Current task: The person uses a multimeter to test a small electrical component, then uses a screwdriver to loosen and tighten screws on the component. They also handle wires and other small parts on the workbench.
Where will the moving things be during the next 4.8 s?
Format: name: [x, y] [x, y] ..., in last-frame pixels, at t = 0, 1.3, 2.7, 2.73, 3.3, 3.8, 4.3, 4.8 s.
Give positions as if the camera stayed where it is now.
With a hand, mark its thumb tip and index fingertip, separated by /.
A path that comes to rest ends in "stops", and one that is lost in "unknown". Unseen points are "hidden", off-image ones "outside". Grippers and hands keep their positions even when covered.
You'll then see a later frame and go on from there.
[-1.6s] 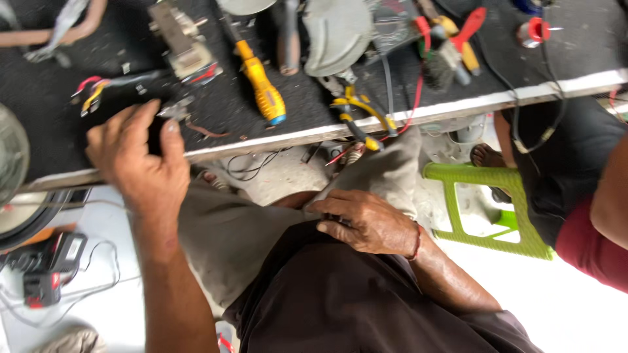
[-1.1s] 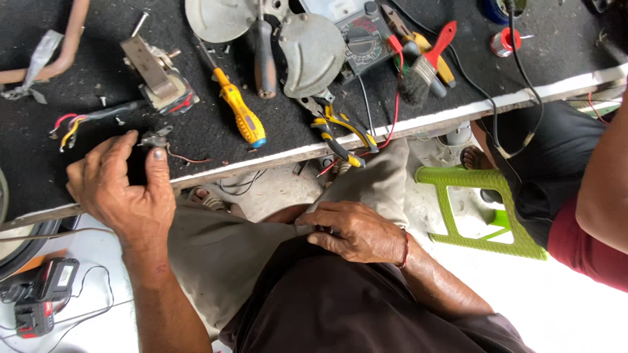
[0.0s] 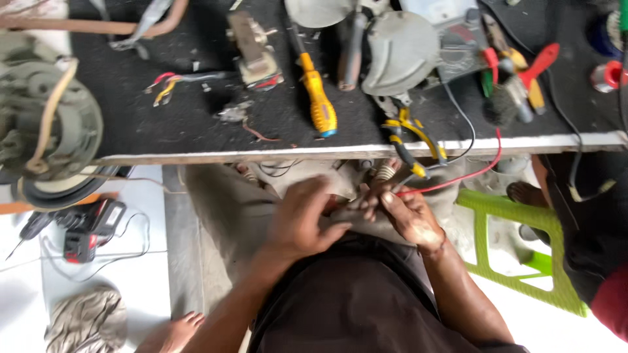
red multimeter probe: [400, 194] [330, 247] hidden hidden [327, 214] [313, 212] [258, 209] [303, 246]
black multimeter probe: [400, 184] [273, 240] [324, 273] [324, 276] [351, 205] [355, 202] [379, 206] [342, 224]
grey metal fan blade: [378, 34] [363, 15] [323, 35] stops
dark-handled screwdriver: [352, 49] [348, 47] [306, 46] stops
left hand: [348, 222]/[332, 186] [332, 248]/[327, 247] [376, 301]/[373, 308] [378, 304]/[375, 309] [318, 259]/[299, 214] [296, 206]/[298, 194] [260, 209]/[259, 197] [322, 230]/[331, 214]
right hand: [382, 195]/[366, 206] [417, 38]/[413, 24] [339, 272]/[325, 275] [343, 275]/[327, 275] [352, 227]/[344, 212] [353, 220]/[344, 211] [379, 219]/[378, 201] [352, 232]/[343, 209]

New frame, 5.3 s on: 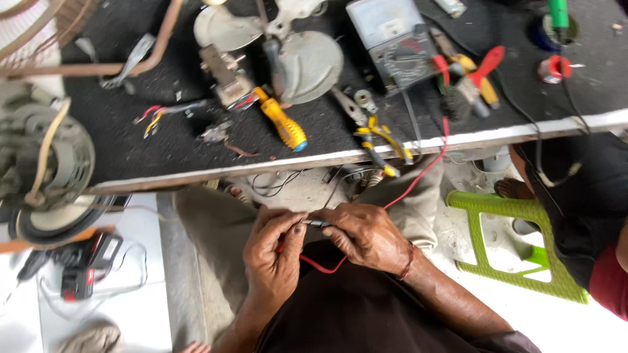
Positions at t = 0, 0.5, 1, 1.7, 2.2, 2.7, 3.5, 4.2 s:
small grey switch component with brown wire: [215, 131] [215, 131] [215, 131] [213, 143] [219, 151] [221, 156] [222, 161] [243, 176]
red multimeter probe: [283, 245] [269, 219] [311, 206] [286, 196] [287, 190] [272, 209] [266, 216] [270, 216]
black multimeter probe: [318, 224] [296, 223] [325, 208] [310, 202] [309, 194] [298, 190] [247, 159] [269, 192]
left hand: [299, 225]/[304, 214] [259, 205]/[266, 198] [274, 167]/[262, 147] [252, 177]/[255, 171] [256, 182]/[260, 169] [251, 197]/[257, 190] [242, 204]/[247, 202] [261, 210]/[261, 210]
right hand: [325, 232]/[312, 214] [288, 240]/[289, 217] [317, 219]/[317, 204] [294, 208]/[297, 193] [294, 202]/[296, 188] [299, 197]/[291, 180] [243, 165]/[239, 153] [270, 195]/[256, 177]

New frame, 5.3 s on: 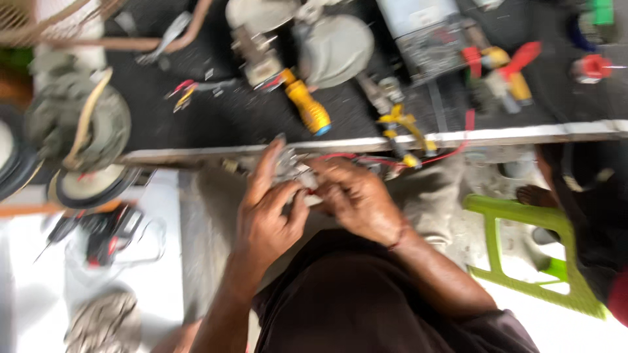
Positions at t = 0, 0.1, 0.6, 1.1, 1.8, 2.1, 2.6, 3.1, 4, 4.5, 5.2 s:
small grey switch component with brown wire: [287, 162] [282, 164] [292, 166] [291, 166] [298, 169] [295, 172] [307, 181] [315, 188] [289, 171] [296, 177] [302, 178]
red multimeter probe: [312, 192] [310, 194] [314, 196] [314, 193] [318, 196] [326, 219] [326, 235] [336, 231] hidden hidden [318, 197]
black multimeter probe: [311, 171] [313, 171] hidden hidden hidden [334, 169] [328, 193] [336, 198] [317, 192] [314, 191] [321, 190]
left hand: [304, 189]/[305, 188] [302, 189]/[302, 191] [308, 193]/[310, 192] [306, 188]/[307, 188] [305, 195]/[309, 192] [294, 203]/[298, 201] [297, 213]/[306, 209] [312, 224]/[320, 220] [306, 205]/[306, 201] [310, 201]/[311, 199] [308, 198]/[312, 200]
right hand: [322, 183]/[310, 176] [320, 180]/[305, 163] [319, 175]/[307, 160] [324, 176]/[311, 169] [325, 176]/[306, 158] [326, 181]/[320, 165] [318, 200]/[315, 179] [330, 204]/[326, 187] [319, 199]/[305, 185] [322, 194]/[304, 185] [327, 194]/[313, 182]

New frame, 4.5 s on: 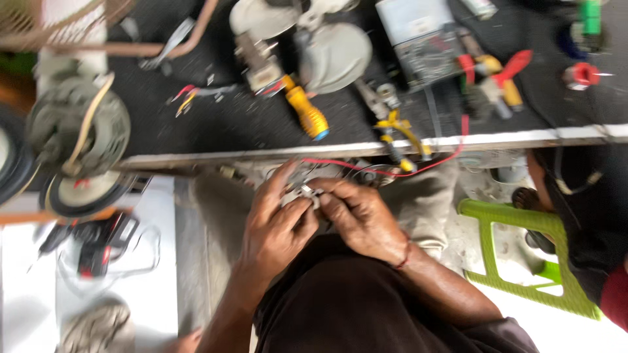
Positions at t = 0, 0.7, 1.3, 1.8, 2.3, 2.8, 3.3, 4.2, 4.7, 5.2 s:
black multimeter probe: [314, 193] [321, 192] [329, 184] [321, 184] [326, 181] [320, 185] [325, 186] stops
right hand: [322, 196]/[305, 187] [327, 196]/[312, 185] [332, 192]/[319, 171] [330, 184]/[313, 176] [332, 188]/[317, 168] [325, 186]/[308, 177] [329, 189]/[314, 178] [324, 188]/[307, 176] [330, 193]/[310, 179] [330, 193]/[311, 182]

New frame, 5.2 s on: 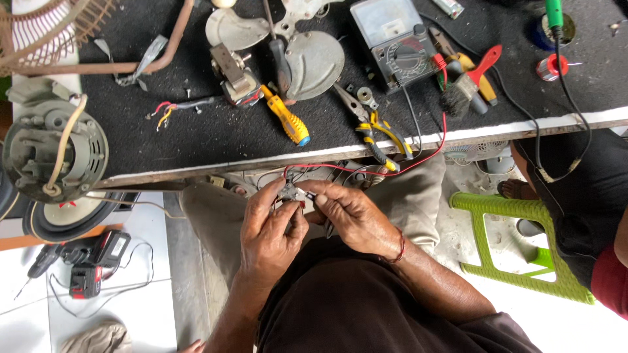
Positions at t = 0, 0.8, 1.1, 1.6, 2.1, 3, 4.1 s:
small grey switch component with brown wire: [289, 190] [288, 186] [290, 187] [287, 188] [311, 201] [288, 190] [296, 193]
red multimeter probe: hidden hidden hidden [310, 214] [327, 236] [298, 210] hidden
black multimeter probe: [310, 196] [309, 197] [308, 202] [331, 188] [330, 204] [318, 202] [316, 200]
left hand: [297, 204]/[297, 202] [297, 203]/[298, 197] [299, 202]/[299, 198] [294, 210]/[294, 205] [305, 222]/[311, 218] [296, 208]/[295, 208] [298, 210]/[302, 210]
right hand: [314, 200]/[295, 189] [309, 200]/[291, 189] [310, 206]/[296, 193] [317, 201]/[319, 177] [321, 209]/[325, 203] [318, 206]/[307, 187] [322, 205]/[309, 195]

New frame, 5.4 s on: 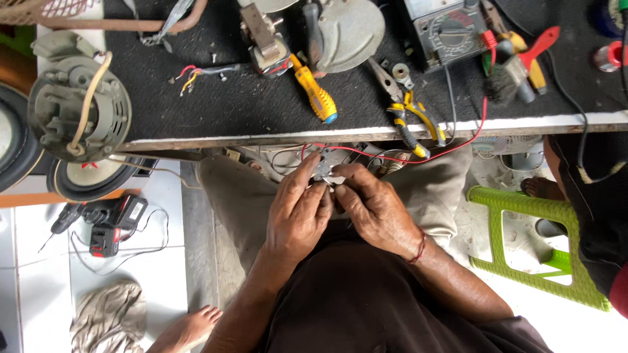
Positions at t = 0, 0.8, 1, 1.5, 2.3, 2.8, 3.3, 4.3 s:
small grey switch component with brown wire: [322, 169] [322, 167] [322, 166] [321, 168] [325, 178] [335, 188] [326, 180] [301, 160]
red multimeter probe: hidden hidden hidden hidden [339, 213] [350, 227] [344, 221] [388, 239]
black multimeter probe: [334, 183] [337, 182] [344, 179] [341, 178] [346, 186] [356, 191] [358, 184] [400, 244]
left hand: [324, 184]/[327, 181] [327, 184]/[328, 184] [327, 183]/[326, 181] [325, 183]/[324, 181] [324, 195]/[324, 190] [328, 210]/[330, 207] [316, 194]/[321, 193] [307, 181]/[280, 172]
right hand: [340, 188]/[329, 176] [344, 187]/[333, 176] [350, 184]/[336, 170] [344, 181]/[330, 170] [335, 194]/[336, 176] [342, 195]/[346, 204] [345, 185]/[339, 185] [389, 249]/[381, 237]

